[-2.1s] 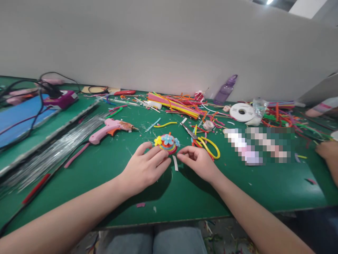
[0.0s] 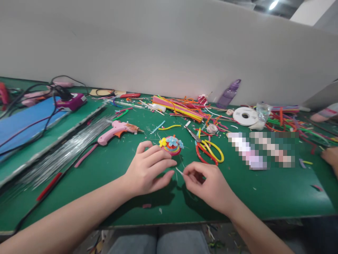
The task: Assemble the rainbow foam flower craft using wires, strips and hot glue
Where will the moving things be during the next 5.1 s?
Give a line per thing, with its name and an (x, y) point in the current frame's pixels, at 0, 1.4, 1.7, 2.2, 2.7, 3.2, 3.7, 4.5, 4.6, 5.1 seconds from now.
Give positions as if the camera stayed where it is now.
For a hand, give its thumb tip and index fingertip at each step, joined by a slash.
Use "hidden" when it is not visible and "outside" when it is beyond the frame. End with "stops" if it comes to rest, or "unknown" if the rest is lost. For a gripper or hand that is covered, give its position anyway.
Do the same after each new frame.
short white ribbon strip: (180, 172) (191, 156) (189, 162) (184, 161) stops
left hand: (172, 169)/(177, 165) (165, 157)/(171, 157) (164, 158)/(171, 158) (166, 159)/(172, 159) (162, 154)/(168, 145) (167, 156)/(171, 133) (171, 159)/(173, 136) (169, 159)/(172, 138) stops
right hand: (185, 177)/(184, 181) (189, 167)/(191, 170) (189, 169)/(190, 172) (187, 168)/(189, 166) (187, 170)/(189, 168) (185, 168)/(189, 166) (185, 172)/(189, 167) (184, 170)/(188, 166) (184, 170)/(188, 165) (184, 167)/(181, 161)

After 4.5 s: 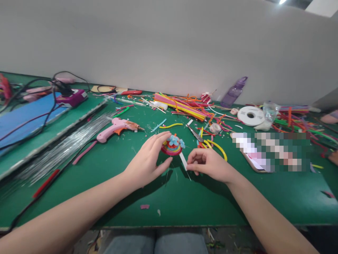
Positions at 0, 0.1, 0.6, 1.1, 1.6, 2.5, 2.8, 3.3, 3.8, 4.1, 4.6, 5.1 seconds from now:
right hand: (185, 171)/(189, 166) (185, 170)/(189, 166) (184, 167)/(182, 161) (185, 167)/(181, 161) (186, 166)/(184, 162) (188, 168)/(189, 167) (186, 166)/(187, 167) (185, 165)/(187, 165) (185, 167)/(180, 161) (185, 168)/(178, 158) (184, 166)/(178, 157) (185, 164)/(183, 160)

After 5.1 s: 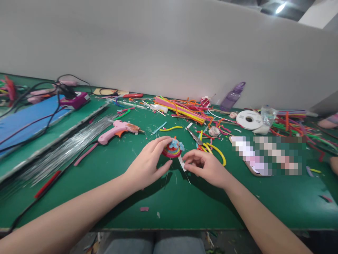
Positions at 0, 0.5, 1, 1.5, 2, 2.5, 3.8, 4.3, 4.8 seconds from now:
short white ribbon strip: (182, 164) (182, 164) (182, 164) (181, 164) (181, 165) (180, 163) (180, 160) (180, 160) (186, 158)
right hand: (184, 167)/(182, 162) (183, 167)/(182, 162) (182, 164)/(182, 161) (181, 164)/(182, 163) (181, 164)/(182, 163) (180, 165)/(181, 164) (179, 161)/(178, 159) (179, 161)/(178, 159) (188, 158)/(187, 157)

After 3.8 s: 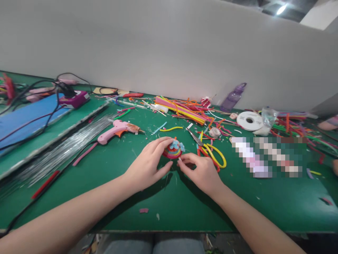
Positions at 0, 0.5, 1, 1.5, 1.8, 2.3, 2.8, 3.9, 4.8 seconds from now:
rainbow foam flower craft with wires: (172, 150) (172, 150) (172, 149) (172, 148) (172, 148) (172, 148) (172, 148) (176, 146) (172, 123)
short white ribbon strip: (180, 161) (180, 161) (187, 159) (195, 147) (199, 146) (196, 148) (195, 150) (200, 153) (188, 142)
left hand: (171, 163)/(174, 142) (171, 163)/(174, 143) (168, 159)/(171, 140) (159, 153)/(168, 142) (158, 150)/(163, 152) (157, 175)/(163, 166) (162, 171)/(168, 160) (173, 150)/(178, 147) (170, 130)/(172, 127)
right hand: (180, 162)/(178, 160) (180, 162)/(179, 160) (188, 159)/(187, 158) (195, 150)/(196, 151) (200, 146)/(198, 148) (197, 151)/(195, 152) (195, 152)/(194, 154) (200, 156)/(195, 154) (187, 141)/(187, 143)

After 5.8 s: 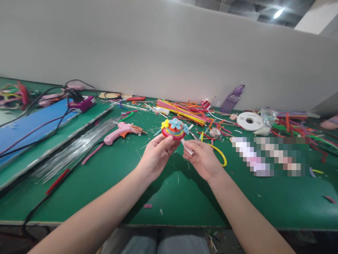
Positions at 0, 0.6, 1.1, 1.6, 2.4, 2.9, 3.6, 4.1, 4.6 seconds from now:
right hand: (184, 142)/(188, 151) (184, 141)/(185, 146) (183, 142)/(187, 151) (185, 141)/(189, 150) (183, 143)/(187, 149) (182, 144)/(185, 149) (181, 144)/(181, 145) (181, 143)/(179, 147) (182, 144)/(180, 143)

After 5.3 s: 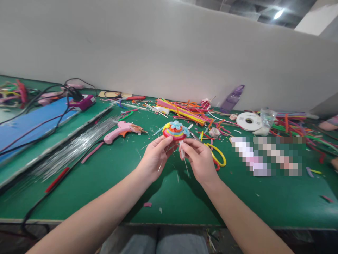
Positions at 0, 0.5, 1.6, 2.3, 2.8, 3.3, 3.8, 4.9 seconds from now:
short white ribbon strip: (182, 150) (184, 149) (177, 147) (176, 151) (182, 157) (181, 155) (182, 153) (185, 155)
left hand: (174, 137)/(176, 136) (173, 137)/(175, 137) (173, 136)/(175, 135) (169, 133)/(173, 134) (166, 132)/(168, 133) (173, 135)/(174, 135) (174, 137)/(176, 136) (176, 140)/(179, 142)
right hand: (182, 144)/(180, 143) (184, 143)/(180, 143) (179, 146)/(180, 141) (178, 148)/(178, 148) (183, 148)/(183, 151) (182, 145)/(182, 150) (183, 144)/(182, 148) (186, 144)/(187, 153)

